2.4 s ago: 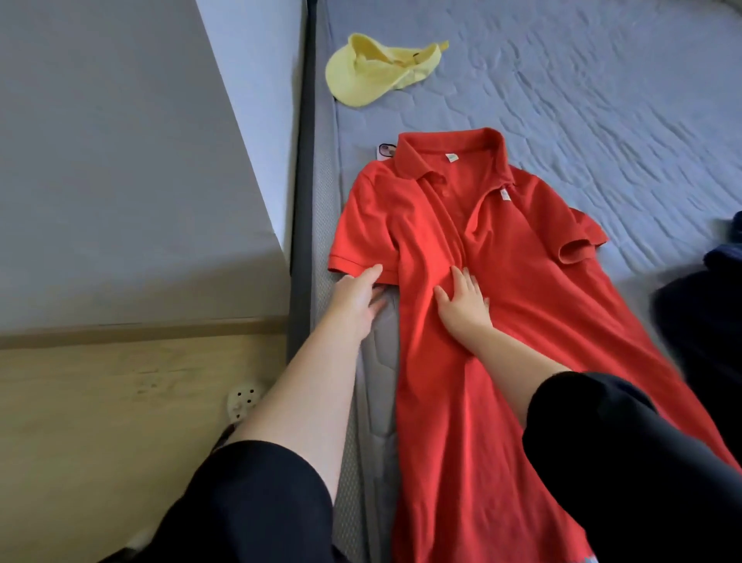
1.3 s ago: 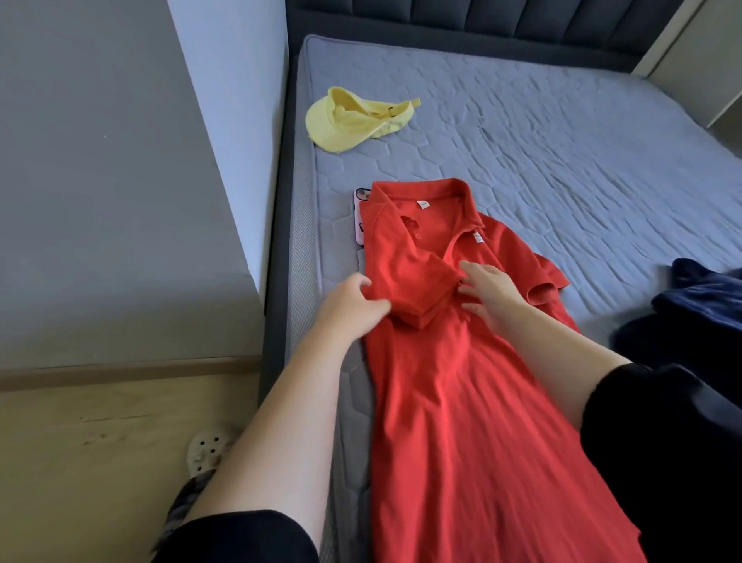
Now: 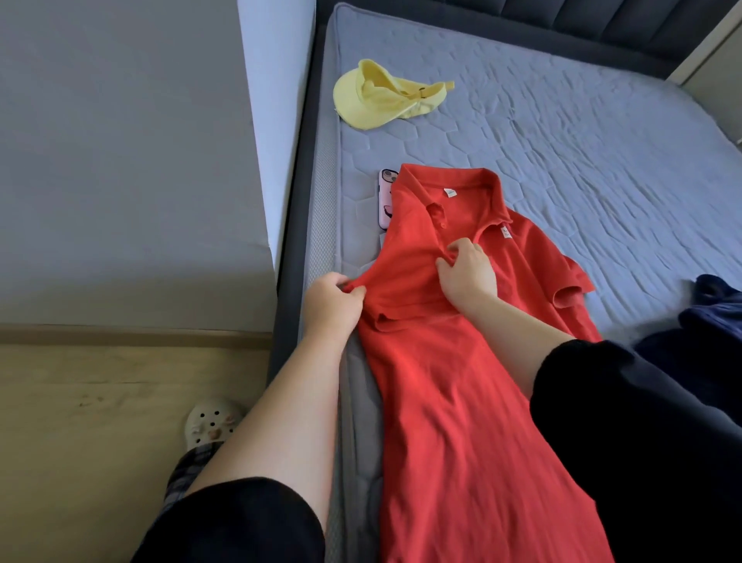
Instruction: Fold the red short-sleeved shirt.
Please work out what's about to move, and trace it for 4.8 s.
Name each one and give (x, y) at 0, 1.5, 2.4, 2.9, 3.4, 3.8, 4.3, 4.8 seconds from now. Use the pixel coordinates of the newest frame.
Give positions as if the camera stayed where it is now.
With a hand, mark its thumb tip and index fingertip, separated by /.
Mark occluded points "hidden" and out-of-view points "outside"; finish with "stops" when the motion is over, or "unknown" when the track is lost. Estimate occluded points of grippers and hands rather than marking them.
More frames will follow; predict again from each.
red short-sleeved polo shirt: (475, 354) (511, 399) (516, 411) (527, 422) (521, 417) (530, 434) (497, 385) (498, 372)
left hand: (358, 286)/(352, 282) (384, 382)/(385, 383) (385, 453)/(374, 450) (393, 469)/(385, 469) (395, 562)/outside (408, 414)/(402, 402) (497, 363)/(492, 321) (493, 357)/(489, 319)
right hand: (440, 260)/(447, 255) (441, 415)/(444, 437) outside/(441, 514) outside outside (482, 479)/(473, 442) (544, 345)/(558, 331) (668, 247)/(663, 244)

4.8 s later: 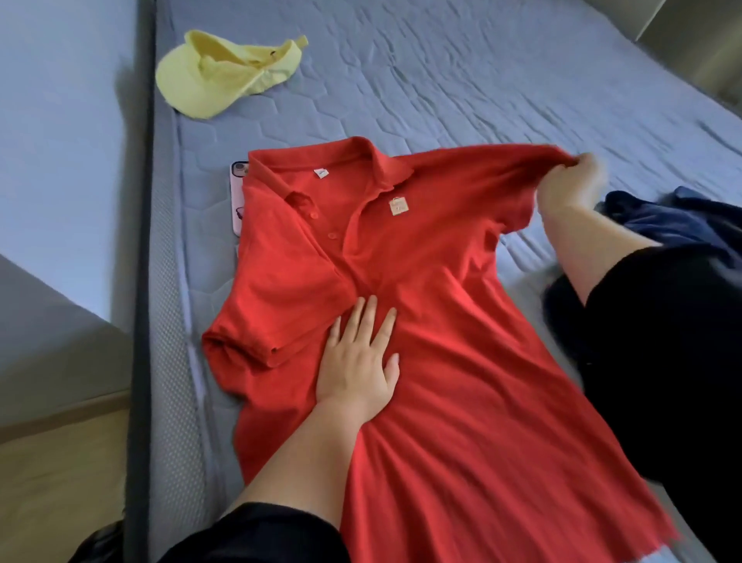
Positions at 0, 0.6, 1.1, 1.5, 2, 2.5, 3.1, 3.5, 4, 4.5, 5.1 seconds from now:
red short-sleeved polo shirt: (412, 360) (408, 359) (407, 367) (393, 387) (393, 387) (393, 387) (379, 344) (408, 373) (412, 394) (419, 419) (415, 437)
left hand: (395, 350)/(388, 306) (393, 353)/(387, 308) (394, 355)/(390, 307) (394, 355)/(392, 306) (328, 341)/(321, 292) (316, 313)/(309, 294) (271, 216)/(268, 222) (264, 289)/(275, 286) (320, 317)/(311, 340) (281, 389)/(310, 373) (370, 431)/(349, 388)
right hand: (556, 177)/(553, 174) (500, 224)/(489, 221) (423, 295)/(418, 270) (406, 293)/(409, 252) (420, 359)/(417, 315) (417, 316)/(424, 311) (413, 205)/(432, 210) (456, 261)/(452, 241) (445, 231)/(456, 221) (487, 309)/(478, 305) (465, 402)/(458, 360)

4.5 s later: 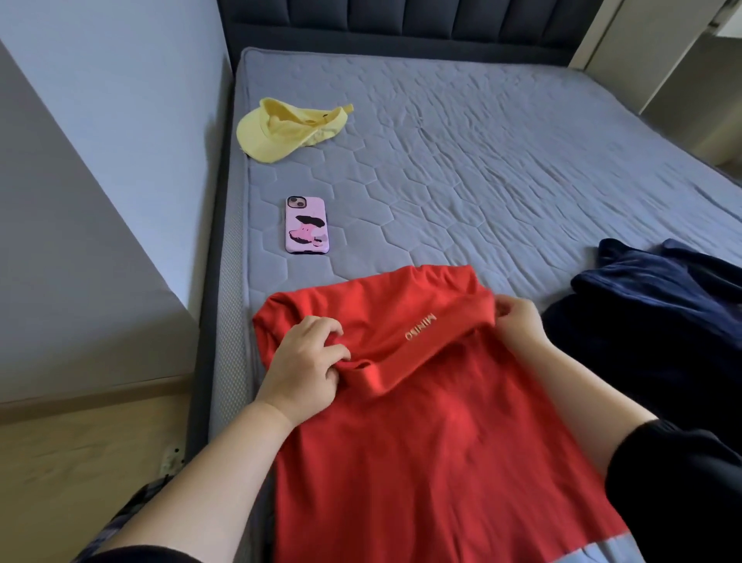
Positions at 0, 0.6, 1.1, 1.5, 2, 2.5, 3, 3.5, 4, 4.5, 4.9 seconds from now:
red short-sleeved polo shirt: (423, 400) (420, 419) (420, 423) (419, 420) (413, 417) (413, 412) (412, 413) (412, 413) (412, 413) (414, 412) (395, 345)
left hand: (319, 363)/(341, 354) (384, 405)/(369, 374) (360, 380)/(358, 379) (348, 373)/(349, 373) (324, 336)/(320, 348) (290, 320)/(287, 333) (354, 341)/(348, 309) (335, 326)/(315, 291) (324, 316)/(296, 284) (310, 314)/(297, 290) (289, 225)/(285, 209)
right hand: (486, 324)/(478, 319) (463, 396)/(460, 363) (472, 376)/(476, 376) (483, 348)/(488, 362) (491, 317)/(492, 329) (491, 316)/(506, 313) (458, 315)/(480, 288) (429, 302)/(439, 280) (480, 310)/(506, 295) (428, 301)/(418, 284) (458, 218)/(453, 208)

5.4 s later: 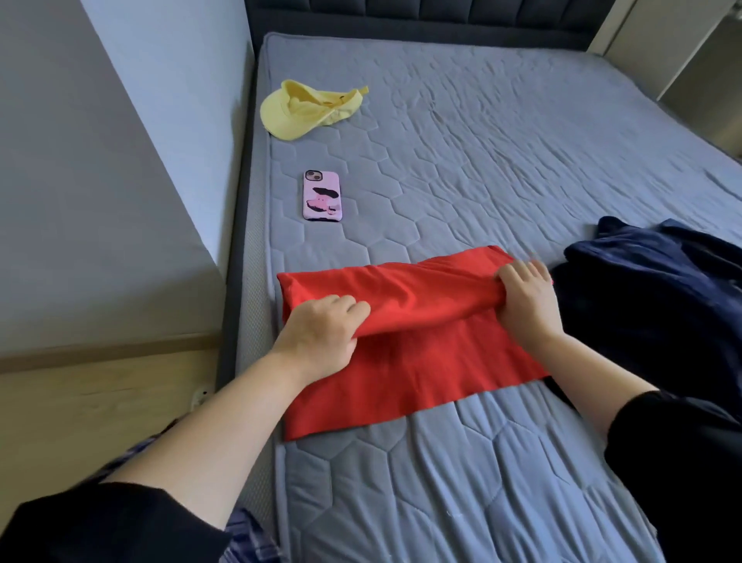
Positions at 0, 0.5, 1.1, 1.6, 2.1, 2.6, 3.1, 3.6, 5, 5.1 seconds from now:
red short-sleeved polo shirt: (412, 337) (417, 348) (406, 349) (407, 351) (407, 351) (404, 351) (354, 346) stops
left hand: (342, 341)/(349, 324) (378, 361)/(363, 364) (308, 338)/(296, 317) (283, 325)/(274, 345) (292, 325)/(288, 335) (311, 356)/(313, 344) (305, 308)/(294, 272) (331, 344)/(316, 303) (350, 352)/(347, 313) (334, 339)/(322, 298)
right hand: (508, 296)/(504, 285) (496, 367)/(484, 356) (428, 305)/(440, 287) (391, 286)/(391, 288) (406, 278)/(406, 291) (433, 294)/(428, 296) (399, 281)/(403, 284) (476, 264)/(483, 280) (480, 352)/(485, 367) (473, 332)/(478, 355)

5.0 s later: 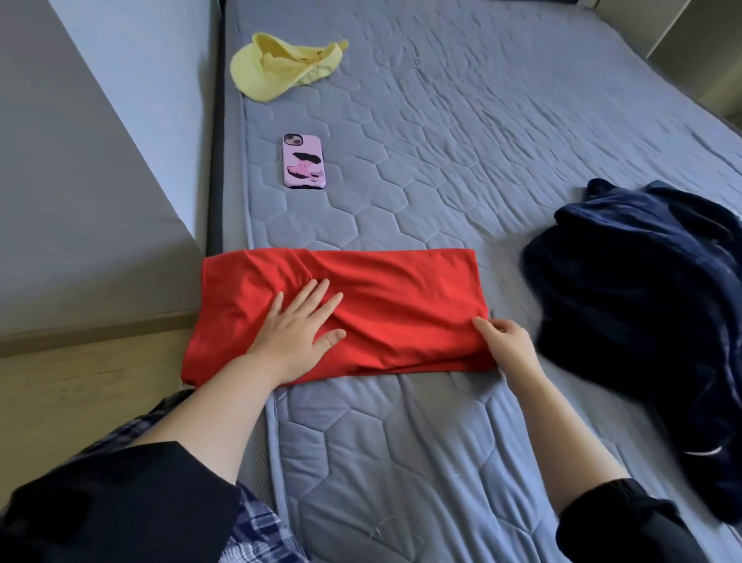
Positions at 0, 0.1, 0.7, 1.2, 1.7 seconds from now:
red short-sleeved polo shirt: (345, 313) (344, 314) (389, 300) (332, 317) (324, 324)
left hand: (341, 323)/(335, 283) (323, 310)/(309, 269) (396, 330)/(410, 299) (315, 288)/(305, 284) (303, 277)/(305, 231)
right hand: (471, 318)/(476, 333) (465, 298)/(469, 321) (468, 234)/(482, 241) (360, 287)/(358, 287) (349, 313)/(340, 296)

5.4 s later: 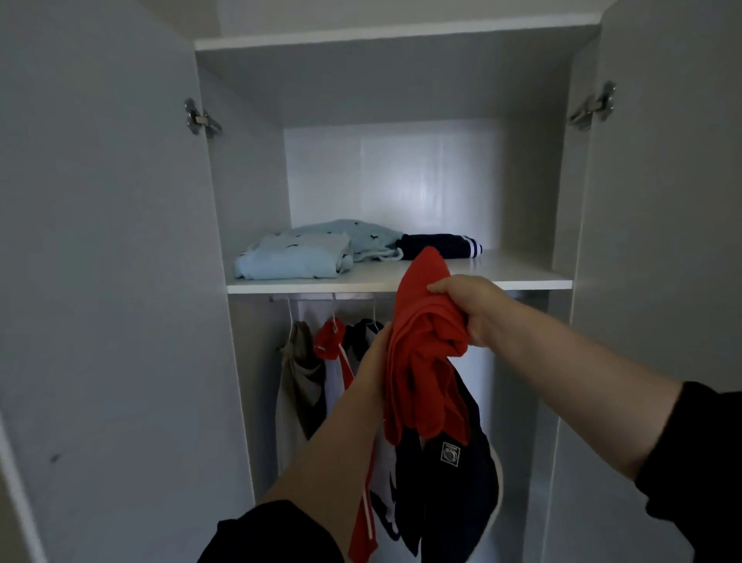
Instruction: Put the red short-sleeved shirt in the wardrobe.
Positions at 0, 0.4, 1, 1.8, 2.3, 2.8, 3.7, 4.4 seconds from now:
red short-sleeved polo shirt: (427, 342) (379, 197) (388, 256) (380, 256) hidden hidden hidden hidden
left hand: (391, 326)/(413, 337) (363, 185)/(376, 191) (394, 258)/(394, 258) (506, 279)/(518, 258) unknown
right hand: (426, 291)/(422, 295) (397, 170)/(388, 179) (422, 257)/(418, 257) (543, 271)/(546, 257) unknown

